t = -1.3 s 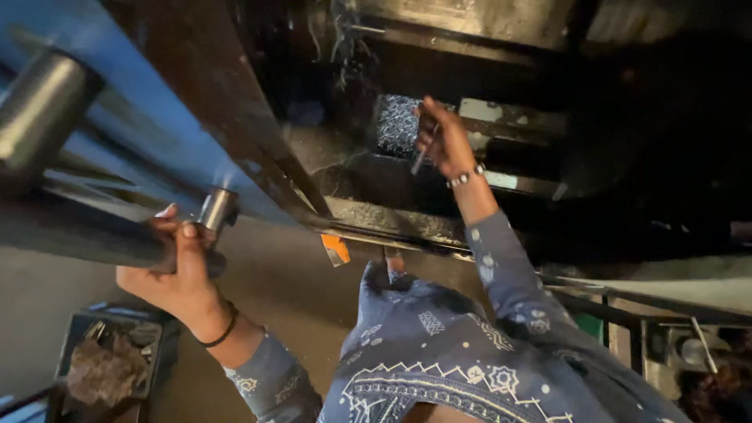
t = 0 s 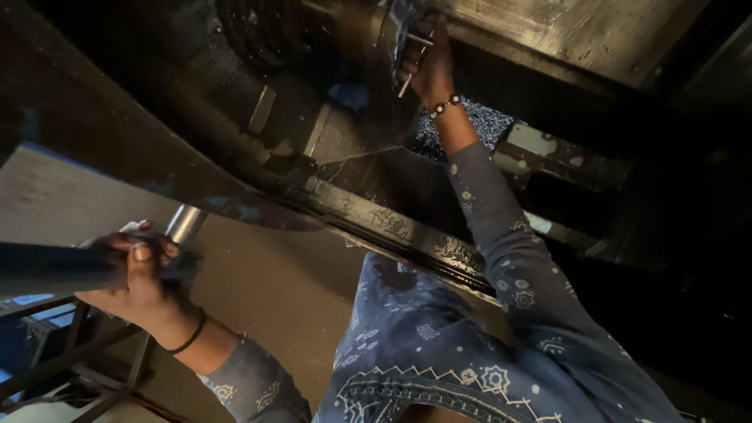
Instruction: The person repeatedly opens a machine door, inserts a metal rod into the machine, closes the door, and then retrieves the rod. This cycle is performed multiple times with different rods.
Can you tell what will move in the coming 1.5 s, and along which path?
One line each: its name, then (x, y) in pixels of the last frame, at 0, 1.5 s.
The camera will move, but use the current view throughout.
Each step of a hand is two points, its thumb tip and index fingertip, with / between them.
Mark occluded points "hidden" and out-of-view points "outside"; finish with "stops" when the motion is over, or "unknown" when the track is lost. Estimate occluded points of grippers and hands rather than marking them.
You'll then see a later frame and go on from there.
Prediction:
steel rod: (407, 82) (408, 37)
steel rod: (418, 39) (415, 87)
left hand: (139, 240)/(135, 242) (124, 218)/(122, 223)
right hand: outside/(408, 21) (384, 96)/(432, 31)

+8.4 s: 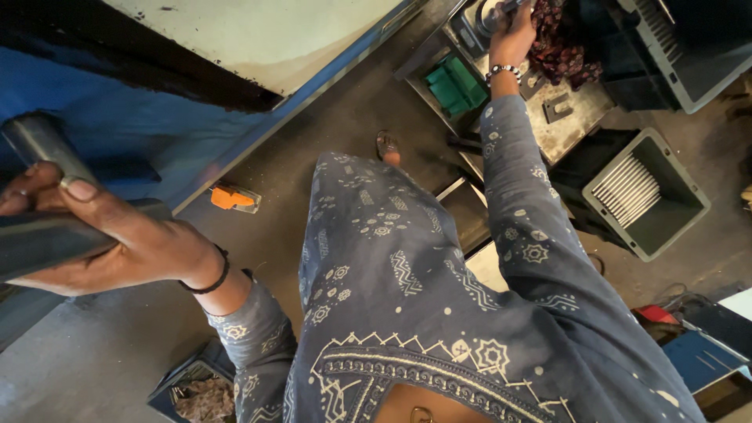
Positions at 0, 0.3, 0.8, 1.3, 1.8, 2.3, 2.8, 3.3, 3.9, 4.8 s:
blue sliding machine door with bar handle: (88, 147) (81, 149) (113, 167) stops
steel rod: hidden hidden (501, 50) (512, 147) (449, 139) (436, 136) (488, 159) (451, 159) (449, 154) (448, 132)
flat slotted metal gauge with hole: (532, 85) (532, 85) (532, 85) (532, 85) (500, 109) (520, 105) (469, 93) (468, 83) stops
U-shaped flat metal gauge: (558, 109) (558, 109) (558, 109) (558, 109) (558, 109) (558, 109) (558, 109) (549, 127) (572, 134) (577, 122)
left hand: (82, 193)/outside (84, 192)/(9, 214) (47, 201)/outside (437, 149)/(466, 113) (427, 127)/(441, 108) (446, 124)/(455, 111) (427, 155)/(452, 110) (438, 140)/(454, 127) (447, 143)/(463, 136) (452, 132)/(463, 121)

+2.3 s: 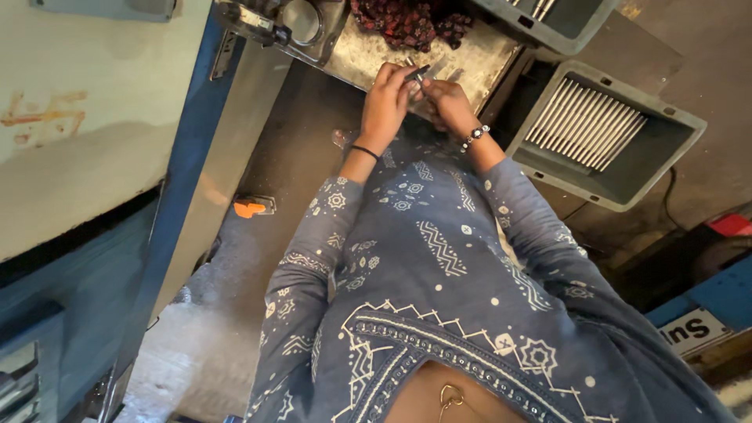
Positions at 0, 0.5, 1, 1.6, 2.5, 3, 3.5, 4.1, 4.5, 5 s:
steel rod: (419, 80) (491, 83) (447, 98) (438, 96) (427, 74) (515, 106) (586, 126) (614, 124) hidden hidden
flat slotted metal gauge with hole: (416, 74) (382, 61) (370, 56) (370, 56) (370, 56) (370, 56) hidden hidden hidden hidden
U-shaped flat metal gauge: (439, 79) (439, 79) (442, 100) (465, 102) (461, 90) (440, 87) (445, 75) stops
dark red patterned rag: (405, 21) (405, 21) (405, 21) (405, 21) (405, 21) (405, 21) (405, 21) outside outside outside
left hand: (415, 70)/(421, 52) (414, 105)/(423, 48) (416, 88)/(428, 69) (424, 90)/(438, 77) (423, 78)/(431, 63) (402, 70)/(415, 55) (398, 31)/outside (318, 1)/outside (398, 28)/outside (369, 62)/(361, 47)
right hand: (422, 72)/(413, 91) (486, 73)/(482, 93) (446, 89)/(432, 97) (444, 89)/(416, 96) (432, 80)/(414, 102) (499, 82)/(496, 106) (579, 118)/(602, 105) (598, 87)/(641, 68) (426, 23)/outside outside

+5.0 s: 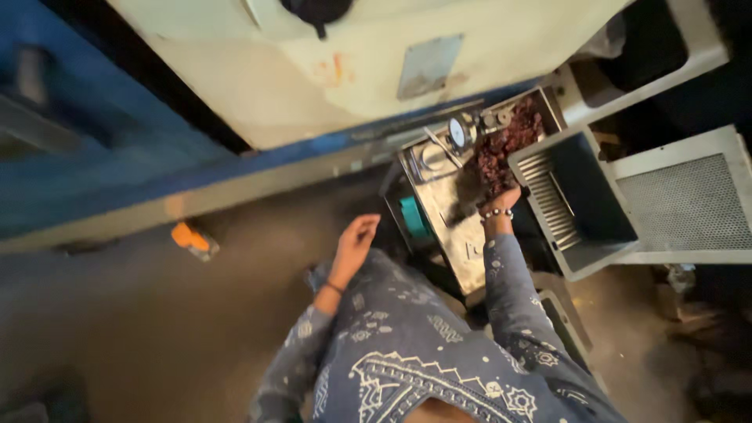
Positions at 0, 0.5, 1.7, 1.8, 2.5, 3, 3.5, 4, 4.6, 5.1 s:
left hand: (380, 221)/(382, 209) (331, 217)/(332, 206) (214, 292)/(216, 291) (206, 300)/(208, 299) (197, 399)/(192, 402) outside outside outside outside outside
right hand: (511, 157)/(496, 150) (350, 196)/(343, 189) (207, 303)/(216, 303) (200, 315)/(208, 315) (157, 373)/(152, 383) outside outside outside outside outside

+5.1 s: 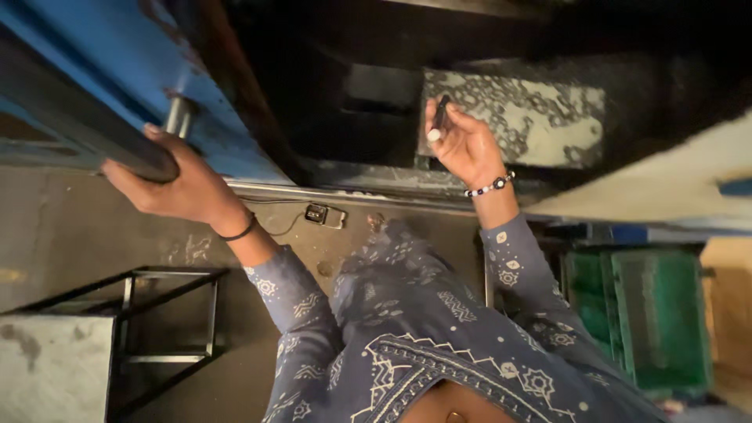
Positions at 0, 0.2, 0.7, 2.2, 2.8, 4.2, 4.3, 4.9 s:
rusty blue sliding machine door with windows: (123, 88) (59, 91) (57, 76) (77, 108) (74, 104) (136, 140) (143, 136) (224, 87)
steel rod: (438, 120) (406, 104) hidden outside hidden hidden hidden hidden
steel rod: hidden hidden hidden (309, 34) (366, 81) (514, 176) (464, 204) (453, 313)
left hand: (145, 128)/(124, 141) (172, 151)/(156, 168) (198, 200)/(185, 214) (190, 208)/(183, 224) (170, 94)/(159, 108) (110, 100)/(53, 101) unknown
right hand: (452, 107)/(447, 96) (409, 68)/(408, 52) outside (287, 46)/outside (345, 68)/(347, 67) (497, 169)/(512, 152) (452, 197)/(466, 188) (445, 313)/(453, 311)

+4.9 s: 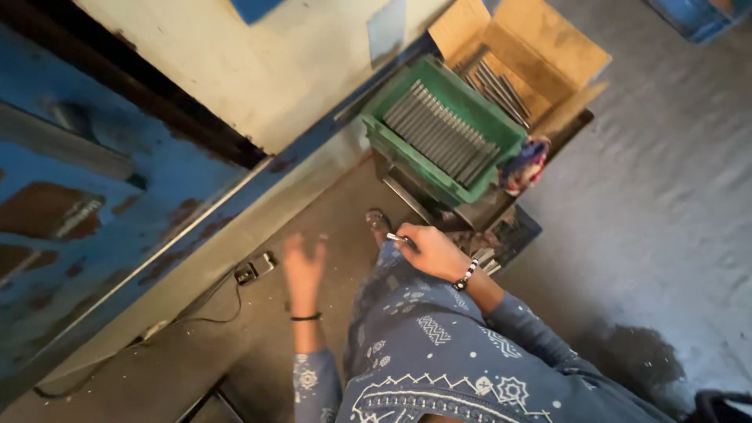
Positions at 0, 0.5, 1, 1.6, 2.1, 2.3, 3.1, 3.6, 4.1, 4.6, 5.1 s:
steel rod: (402, 240) (444, 271) (476, 279) (472, 218) (451, 220) (432, 235) (443, 231) (454, 271) (466, 233) (452, 242) (470, 247)
small flat steel gauge: hidden hidden hidden (433, 215) (406, 232) (403, 227) (404, 256) (405, 269) (394, 265) (447, 253) (470, 265)
left hand: (319, 239)/(305, 222) (410, 286)/(403, 266) (445, 237)/(458, 212) (443, 222)/(448, 213) (416, 225)/(412, 217) (410, 222)/(407, 212) (404, 262)/(398, 244) (413, 267)/(407, 243) (396, 268)/(391, 239) (429, 228)/(445, 226) (464, 239)/(474, 238)
right hand: (397, 244)/(401, 239) (432, 273)/(443, 271) (467, 280)/(475, 281) (463, 217)/(470, 218) (441, 193)/(436, 207) (420, 210)/(418, 224) (441, 231)/(431, 244) (436, 246)/(424, 265) (456, 215)/(445, 228) (456, 245)/(450, 235) (472, 255)/(468, 240)

